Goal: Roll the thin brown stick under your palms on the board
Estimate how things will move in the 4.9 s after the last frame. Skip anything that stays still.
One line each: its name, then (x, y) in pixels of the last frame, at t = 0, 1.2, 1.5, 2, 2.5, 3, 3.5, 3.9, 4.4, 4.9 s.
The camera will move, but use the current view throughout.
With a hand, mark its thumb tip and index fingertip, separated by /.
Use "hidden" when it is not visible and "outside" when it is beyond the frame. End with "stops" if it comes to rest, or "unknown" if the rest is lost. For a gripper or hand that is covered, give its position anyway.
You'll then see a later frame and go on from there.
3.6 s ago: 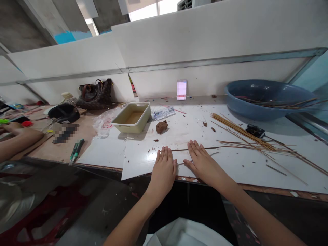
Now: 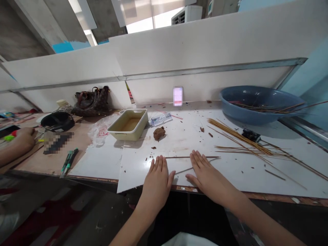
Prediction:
left hand: (173, 171)/(165, 158) (173, 177)/(167, 162) (188, 175)/(182, 160) (184, 160)/(178, 149) (183, 174)/(178, 159) (164, 167)/(161, 157) (175, 175)/(171, 160) (175, 165)/(169, 154) (173, 166)/(168, 155) (172, 166)/(167, 155)
right hand: (186, 174)/(189, 153) (187, 176)/(190, 157) (189, 174)/(190, 156) (185, 166)/(189, 150) (186, 168)/(187, 151) (186, 167)/(188, 149) (187, 172)/(189, 153) (186, 167)/(189, 150) stops

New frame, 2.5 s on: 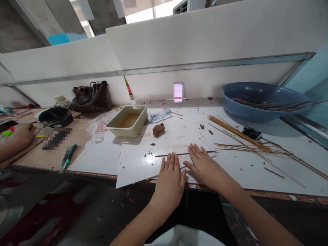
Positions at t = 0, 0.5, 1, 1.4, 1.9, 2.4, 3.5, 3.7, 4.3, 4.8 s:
left hand: (182, 170)/(177, 156) (163, 164)/(160, 153) (174, 172)/(170, 157) (173, 161)/(168, 151) (172, 163)/(167, 152) (171, 163)/(166, 152) (167, 162)/(165, 151) (168, 164)/(165, 151) (169, 163)/(170, 153) (156, 154)/(160, 156)

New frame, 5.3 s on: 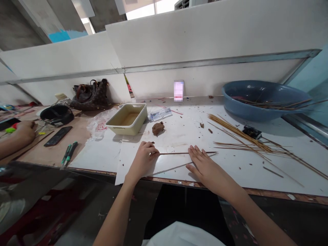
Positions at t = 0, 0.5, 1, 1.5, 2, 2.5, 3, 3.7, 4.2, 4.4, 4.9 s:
left hand: (158, 152)/(161, 156) (178, 163)/(181, 154) (176, 164)/(180, 149) (176, 162)/(176, 150) (175, 161)/(175, 150) (174, 164)/(173, 151) (171, 164)/(171, 151) (172, 154)/(167, 145) (168, 155)/(166, 146) (168, 161)/(165, 150) (168, 163)/(165, 152)
right hand: (186, 166)/(187, 149) (185, 166)/(186, 150) (177, 162)/(179, 149) (177, 162)/(179, 148) (180, 163)/(182, 149) (180, 166)/(183, 150) (180, 166)/(183, 150) (179, 154)/(184, 142) (180, 155)/(184, 144) (182, 162)/(185, 148) (182, 165)/(186, 149)

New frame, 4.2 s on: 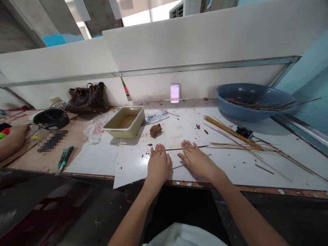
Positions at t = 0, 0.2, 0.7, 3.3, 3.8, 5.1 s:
left hand: (166, 157)/(164, 148) (166, 163)/(163, 152) (166, 165)/(163, 154) (164, 160)/(160, 151) (174, 163)/(173, 151) (171, 158)/(167, 149)
right hand: (178, 156)/(181, 145) (180, 164)/(182, 150) (180, 166)/(184, 151) unknown

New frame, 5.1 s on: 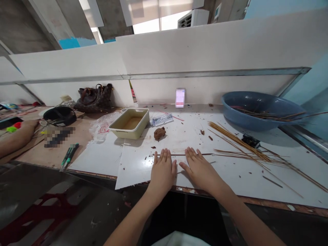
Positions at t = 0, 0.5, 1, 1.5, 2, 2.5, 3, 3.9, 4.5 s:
left hand: (175, 162)/(171, 152) (172, 161)/(169, 151) (170, 162)/(166, 152) (181, 170)/(177, 154) (183, 169)/(181, 155) (178, 165)/(174, 154) (176, 162)/(172, 152) (173, 159)/(168, 150) (171, 160)/(166, 150)

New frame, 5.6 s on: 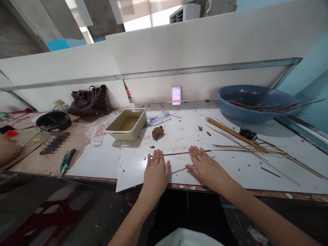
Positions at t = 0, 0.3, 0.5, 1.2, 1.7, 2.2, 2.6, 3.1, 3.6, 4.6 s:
left hand: (167, 161)/(163, 151) (166, 161)/(162, 151) (166, 160)/(162, 150) (164, 169)/(160, 156) (163, 167)/(160, 155) (161, 165)/(158, 154) (153, 160)/(150, 149) (144, 148)/(143, 137) (181, 160)/(179, 148) (180, 167)/(179, 154)
right hand: (186, 165)/(188, 149) (186, 163)/(189, 148) (185, 162)/(188, 147) (188, 171)/(190, 152) (189, 170)/(191, 150) (188, 168)/(191, 151) (187, 162)/(190, 148) (187, 162)/(189, 148) (185, 165)/(184, 148) (183, 168)/(182, 152)

